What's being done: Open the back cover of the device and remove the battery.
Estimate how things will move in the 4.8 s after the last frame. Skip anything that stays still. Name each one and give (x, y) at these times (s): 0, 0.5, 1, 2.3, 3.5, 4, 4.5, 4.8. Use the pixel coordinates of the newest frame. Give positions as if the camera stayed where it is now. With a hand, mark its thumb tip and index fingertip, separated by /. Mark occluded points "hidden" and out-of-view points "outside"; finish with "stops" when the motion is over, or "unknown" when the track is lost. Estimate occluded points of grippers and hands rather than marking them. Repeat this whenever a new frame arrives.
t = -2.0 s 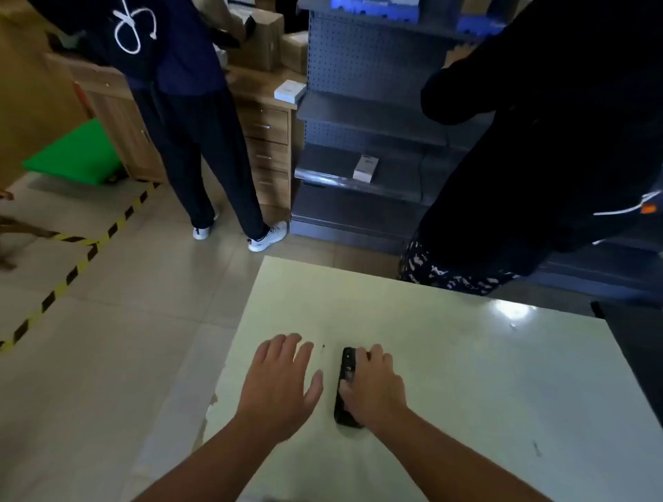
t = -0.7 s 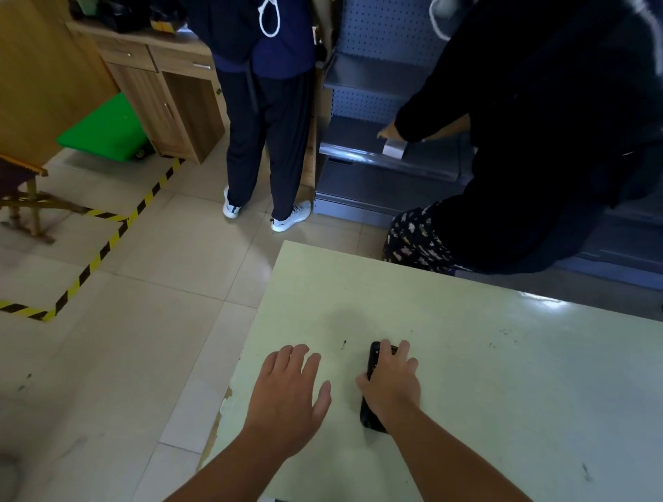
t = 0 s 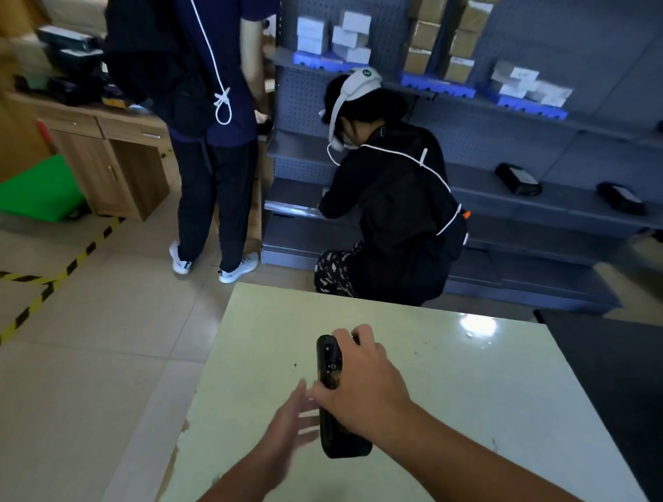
black handheld device: (341, 396) (338, 433) (337, 440) (345, 424) (335, 425) (340, 437) (332, 428) (336, 437)
mottled brown back cover: (336, 386) (343, 442) (337, 443) (344, 433) (338, 433) (344, 446) (336, 437) (342, 445)
left hand: (309, 381)/(331, 393) (324, 378)/(363, 391) (323, 384)/(350, 384) (320, 388)/(330, 352) (313, 387)/(335, 373) (316, 393)/(330, 373) (319, 388)/(322, 356) (322, 395)/(324, 362)
right hand: (313, 376)/(331, 343) (326, 391)/(327, 356) (325, 388)/(340, 380) (364, 386)/(369, 352) (338, 395)/(323, 395) (341, 411)/(327, 405) (342, 409)/(322, 388) (341, 410)/(331, 389)

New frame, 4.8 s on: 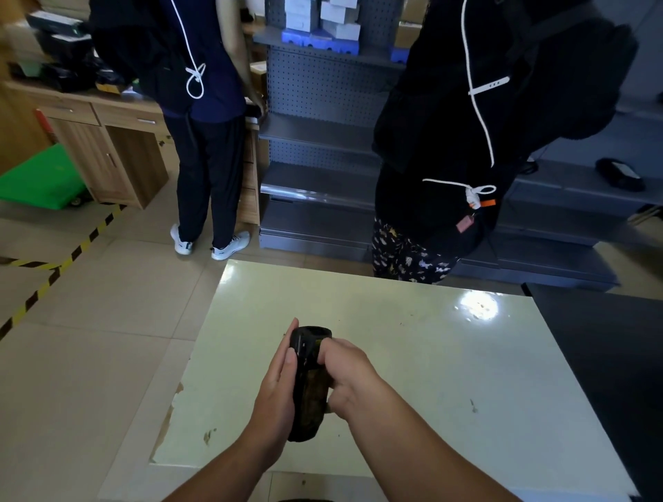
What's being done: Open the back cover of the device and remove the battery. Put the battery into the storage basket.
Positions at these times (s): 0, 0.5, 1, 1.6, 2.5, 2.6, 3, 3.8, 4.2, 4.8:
black handheld device: (309, 383) (297, 373) (299, 363) (288, 361) (289, 377) (292, 376) (293, 386) (279, 370) (280, 358) (270, 350)
mottled brown back cover: (314, 390) (310, 380) (307, 370) (348, 351) hidden hidden hidden (347, 363) stops
black labeled battery: hidden hidden hidden (290, 369) (289, 382) (291, 381) (296, 376) (307, 366) (330, 344) hidden
left hand: (295, 345)/(299, 319) (288, 337)/(320, 336) (283, 335)/(307, 320) (260, 334)/(272, 318) (256, 339)/(280, 325) (258, 337)/(282, 323) (259, 345)/(281, 328) (272, 337)/(267, 323) (299, 350)/(268, 325) (304, 370)/(295, 338)
right hand: (315, 361)/(308, 345) (305, 345)/(303, 347) (294, 388)/(307, 349) (342, 357)/(350, 337) (288, 403)/(291, 347) (293, 402)/(299, 349) (307, 379)/(304, 361) (309, 386)/(306, 330) (328, 354)/(327, 329) (345, 368)/(347, 338)

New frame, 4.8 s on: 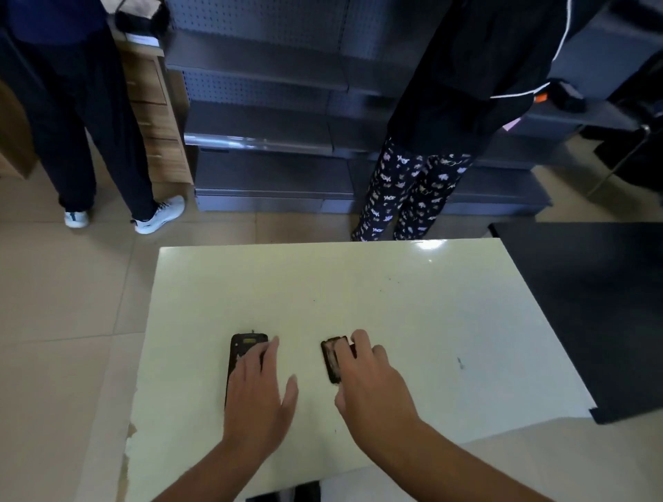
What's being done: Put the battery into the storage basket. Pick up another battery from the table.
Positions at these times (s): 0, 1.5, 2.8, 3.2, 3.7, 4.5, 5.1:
left hand: (291, 380)/(273, 342) outside outside outside outside outside outside
right hand: (344, 381)/(340, 342) outside outside outside outside outside outside

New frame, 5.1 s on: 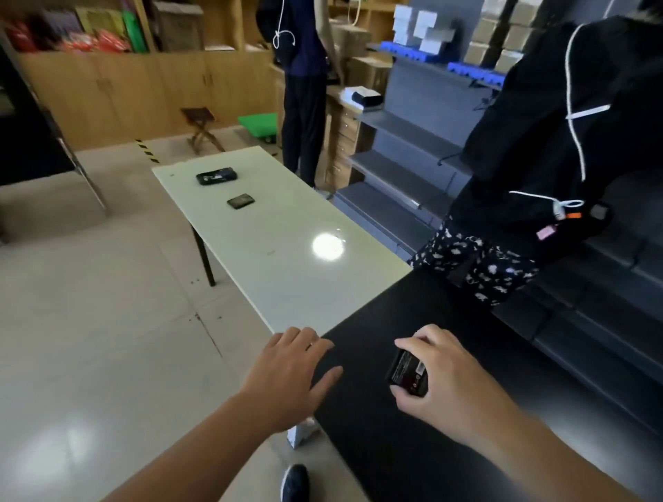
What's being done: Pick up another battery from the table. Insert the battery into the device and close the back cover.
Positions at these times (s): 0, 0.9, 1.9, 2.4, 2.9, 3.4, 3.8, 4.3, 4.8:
black handheld device: (217, 176) (217, 176) (217, 176) (212, 181) (192, 142) (190, 137) (190, 131) (191, 120) (199, 130)
black labeled battery: (409, 373) (178, 175) (185, 149) (188, 150) (181, 127) (184, 129) (183, 124) (188, 119) (196, 130)
left hand: (341, 366)/(334, 342) (141, 164)/(151, 166) (208, 165)/(209, 162) (212, 181)/(211, 175) (202, 126)/(206, 144) (198, 121)/(203, 136) (197, 115)/(203, 128) (199, 102)/(206, 119) (206, 115)/(214, 130)
right hand: (387, 389)/(390, 341) (162, 173)/(179, 167) (175, 144)/(195, 146) (179, 146)/(199, 147) (170, 125)/(188, 122) (168, 119)/(184, 123) (168, 112)/(186, 116) (164, 98)/(205, 98) (176, 108)/(211, 112)

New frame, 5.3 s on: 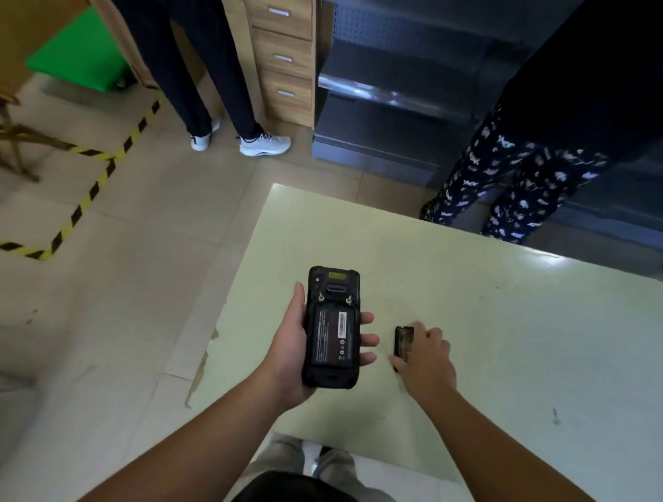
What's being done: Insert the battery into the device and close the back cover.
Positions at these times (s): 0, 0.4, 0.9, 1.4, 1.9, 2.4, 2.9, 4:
black handheld device: (333, 327) (319, 321) (327, 316) (325, 319) (335, 314) (345, 326) (360, 319) (366, 321)
mottled brown back cover: (405, 345) (407, 345) (350, 315) (355, 336) (362, 335) (359, 347) (375, 339) (401, 357)
black labeled battery: (334, 334) (322, 328) (330, 319) (328, 323) (335, 318) hidden hidden (358, 319)
left hand: (302, 284)/(363, 302) (287, 283)/(345, 295) (293, 277)/(357, 282) (291, 277)/(358, 289) (301, 268)/(363, 285) (317, 278)/(375, 298) (332, 259)/(396, 295) (338, 252)/(404, 296)
right hand: (390, 353)/(415, 328) (392, 359)/(414, 333) (323, 333)/(344, 273) (322, 355)/(347, 294) (327, 352)/(360, 304) (326, 366)/(357, 300) (341, 351)/(379, 278) (356, 367)/(419, 298)

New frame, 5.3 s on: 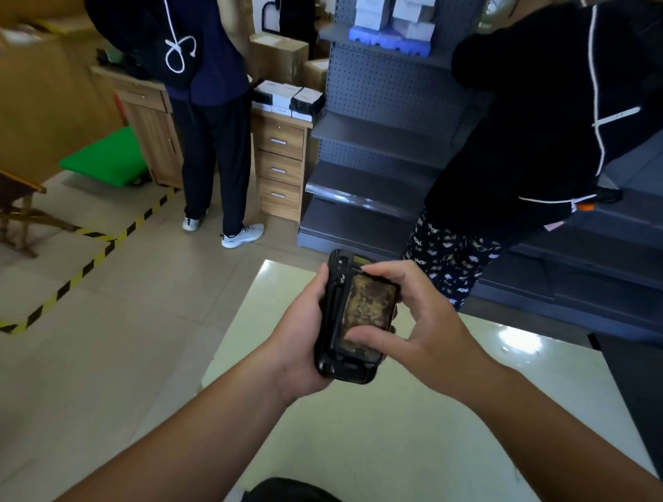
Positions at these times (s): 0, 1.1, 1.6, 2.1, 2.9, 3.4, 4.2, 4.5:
black handheld device: (351, 317) (351, 314) (353, 328) (376, 320) (366, 321) (364, 331) (357, 337) (358, 342)
mottled brown back cover: (367, 314) (408, 309) (432, 324) (384, 296) (391, 311) (389, 327) (382, 337) (374, 342)
black labeled battery: hidden (351, 315) (355, 329) hidden hidden hidden hidden hidden
left hand: (331, 261)/(384, 296) (334, 259)/(385, 286) (339, 268)/(394, 297) (358, 277)/(397, 292) (355, 279)/(390, 300) (358, 289)/(396, 308) (364, 294)/(399, 328) (366, 283)/(409, 322)
right hand: (350, 329)/(364, 270) (337, 344)/(391, 287) (397, 276)/(404, 284) (382, 254)/(396, 234) (376, 284)/(408, 257) (375, 309)/(409, 259) (371, 360)/(391, 283) (368, 364)/(380, 294)

